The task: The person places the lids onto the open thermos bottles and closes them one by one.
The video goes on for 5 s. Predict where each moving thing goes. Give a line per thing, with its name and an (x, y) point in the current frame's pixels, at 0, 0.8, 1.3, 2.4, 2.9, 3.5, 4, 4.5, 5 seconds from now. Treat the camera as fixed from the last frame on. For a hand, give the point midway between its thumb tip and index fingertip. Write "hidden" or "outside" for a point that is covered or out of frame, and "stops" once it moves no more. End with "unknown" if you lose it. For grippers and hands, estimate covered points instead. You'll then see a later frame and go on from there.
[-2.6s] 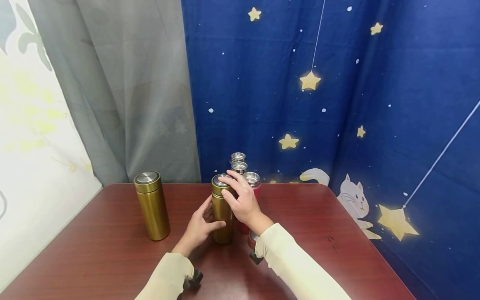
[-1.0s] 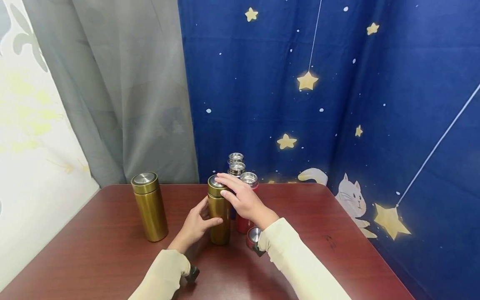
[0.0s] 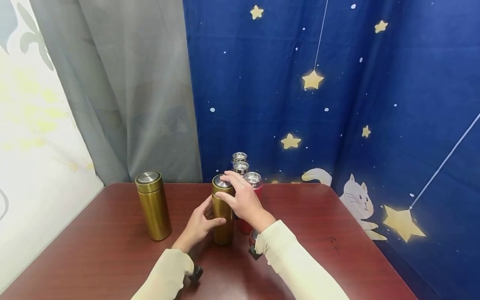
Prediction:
right hand: (213, 187) (213, 186) (215, 187) (217, 186) (215, 186) (224, 186) (229, 191) (220, 187) (221, 192)

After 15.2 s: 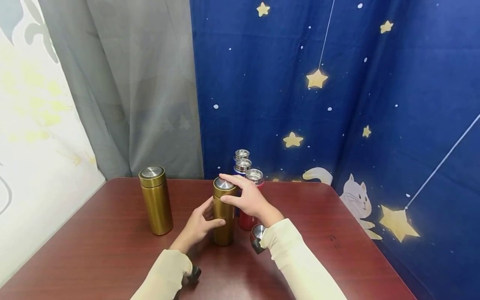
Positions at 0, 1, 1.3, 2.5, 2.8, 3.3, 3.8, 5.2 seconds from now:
gold thermos bottle: (223, 217) (224, 217) (223, 218) (218, 213) (216, 210) (214, 208) (209, 204) (203, 198)
gold lid with steel top: (224, 185) (224, 186) (223, 186) (218, 183) (215, 181) (213, 179) (208, 176) (200, 170)
left hand: (218, 207) (217, 207) (218, 208) (214, 205) (211, 203) (209, 202) (204, 198) (197, 192)
right hand: (216, 187) (214, 186) (214, 187) (214, 185) (224, 197) (226, 214) (236, 222) (252, 235)

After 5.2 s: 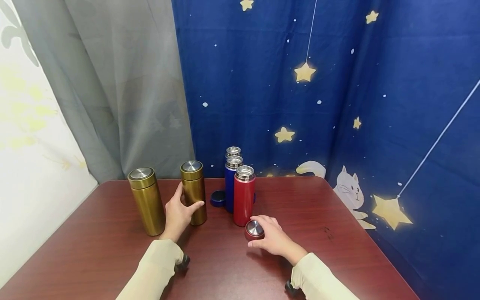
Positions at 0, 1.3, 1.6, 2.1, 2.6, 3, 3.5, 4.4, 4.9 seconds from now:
gold thermos bottle: (195, 197) (190, 194) (189, 194) (187, 193) stops
gold lid with steel top: (191, 169) (186, 167) (185, 166) stops
red lid with steel top: (254, 230) (259, 234) (262, 232) (263, 229) (263, 223) (263, 217) (261, 215) (259, 208) (260, 206)
left hand: (189, 192) (184, 189) (183, 189) (182, 188) (182, 188) (181, 188) (180, 187) (179, 195) (193, 196)
right hand: (245, 232) (251, 235) (253, 232) (253, 229) (253, 222) (253, 218) (251, 215) (252, 209) (253, 207)

